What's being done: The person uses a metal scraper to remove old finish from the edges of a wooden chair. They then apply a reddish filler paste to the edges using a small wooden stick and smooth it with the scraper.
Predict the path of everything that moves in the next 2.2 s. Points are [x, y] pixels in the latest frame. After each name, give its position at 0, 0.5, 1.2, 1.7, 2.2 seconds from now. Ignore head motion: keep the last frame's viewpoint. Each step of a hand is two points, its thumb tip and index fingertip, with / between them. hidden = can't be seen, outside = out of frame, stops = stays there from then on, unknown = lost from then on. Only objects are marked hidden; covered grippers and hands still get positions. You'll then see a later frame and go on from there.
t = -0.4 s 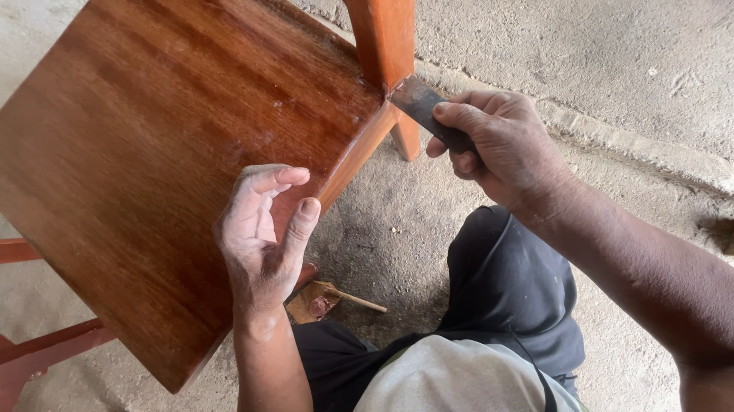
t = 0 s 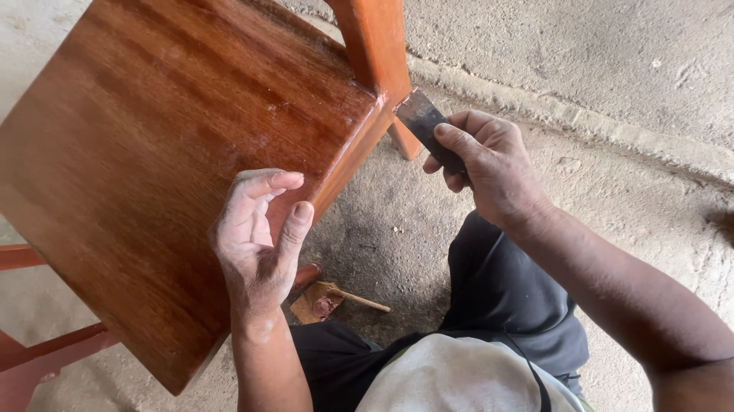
flat dark metal scraper: [431, 132] [421, 133] [419, 132] [420, 126] [452, 126]
right hand: [443, 126]/[434, 134] [433, 126]/[423, 136] [431, 124]/[422, 134] [432, 120]/[422, 130] [464, 124]/[457, 132]

